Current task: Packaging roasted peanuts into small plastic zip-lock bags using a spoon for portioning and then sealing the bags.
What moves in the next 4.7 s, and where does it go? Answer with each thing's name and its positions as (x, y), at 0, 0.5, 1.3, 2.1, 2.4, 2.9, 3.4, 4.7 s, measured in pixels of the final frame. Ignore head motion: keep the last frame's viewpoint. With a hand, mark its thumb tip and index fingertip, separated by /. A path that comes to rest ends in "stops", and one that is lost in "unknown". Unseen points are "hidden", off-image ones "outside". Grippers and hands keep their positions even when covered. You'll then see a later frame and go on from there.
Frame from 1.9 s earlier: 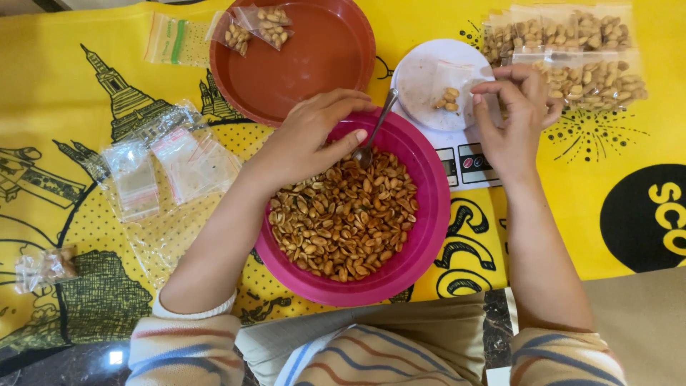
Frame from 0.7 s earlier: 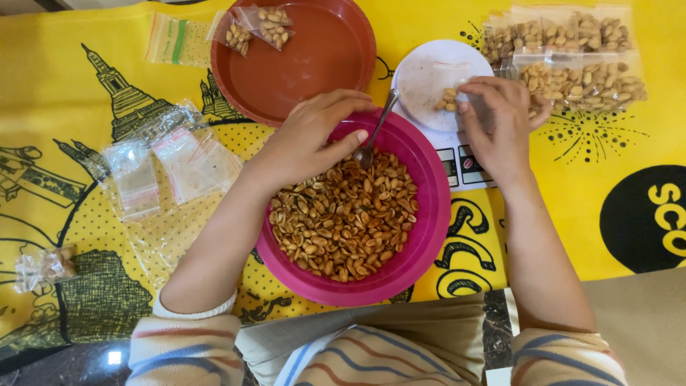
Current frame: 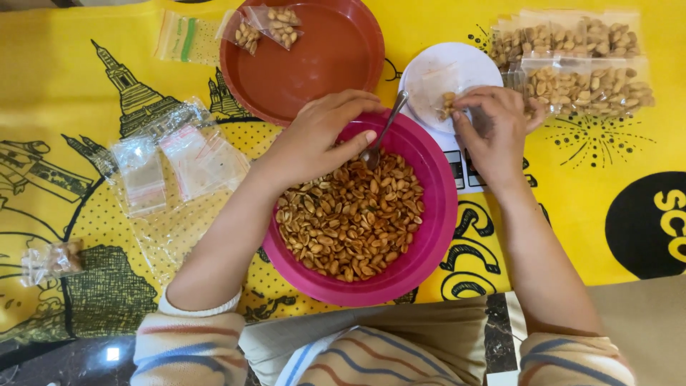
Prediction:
small clear zip-lock bag with a few peanuts: (445, 99) (466, 84) (378, 131) (380, 138) (372, 147) (376, 153) (376, 163) (378, 170)
left hand: (372, 134)/(383, 110) (376, 137)/(386, 107) (371, 134)/(377, 128) (369, 132)/(369, 136) (369, 135)/(367, 138) (377, 146)/(373, 140) (386, 153)/(375, 154) (389, 170)/(401, 149)
right hand: (456, 112)/(454, 106) (476, 95)/(479, 95) (396, 117)/(391, 96) (409, 134)/(396, 135) (405, 152)/(385, 142) (380, 159)/(384, 160) (382, 157)/(386, 158) (389, 163)/(388, 163)

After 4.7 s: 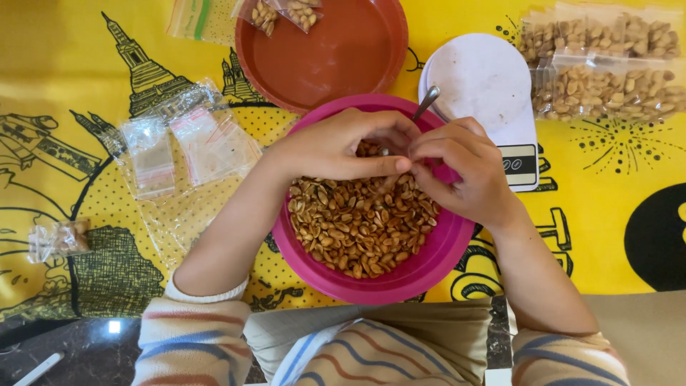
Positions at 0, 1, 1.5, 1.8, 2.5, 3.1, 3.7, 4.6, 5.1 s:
small clear zip-lock bag with a few peanuts: (399, 166) (405, 131) (402, 117) stops
small metal spoon: (417, 115) (417, 115) (423, 122) (426, 127) (423, 127) (419, 130) (419, 133) (420, 139) (414, 145)
left hand: (412, 167)/(425, 146) (416, 148)/(419, 122) (408, 136)/(417, 107) stops
right hand: (410, 159)/(409, 160) (452, 128)/(447, 114) (428, 124)/(428, 114) (462, 113)/(465, 94) (454, 119)/(447, 114) (434, 127)/(425, 125) (431, 129)/(422, 126) (452, 119)/(439, 128) (423, 134)/(417, 140)

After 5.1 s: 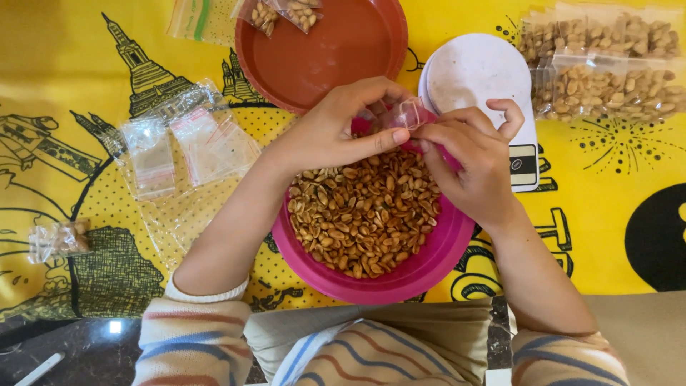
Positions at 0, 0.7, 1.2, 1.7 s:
right hand: (423, 134)/(417, 140) (430, 129)/(420, 128) (423, 133)/(413, 130) (436, 123)/(422, 125)

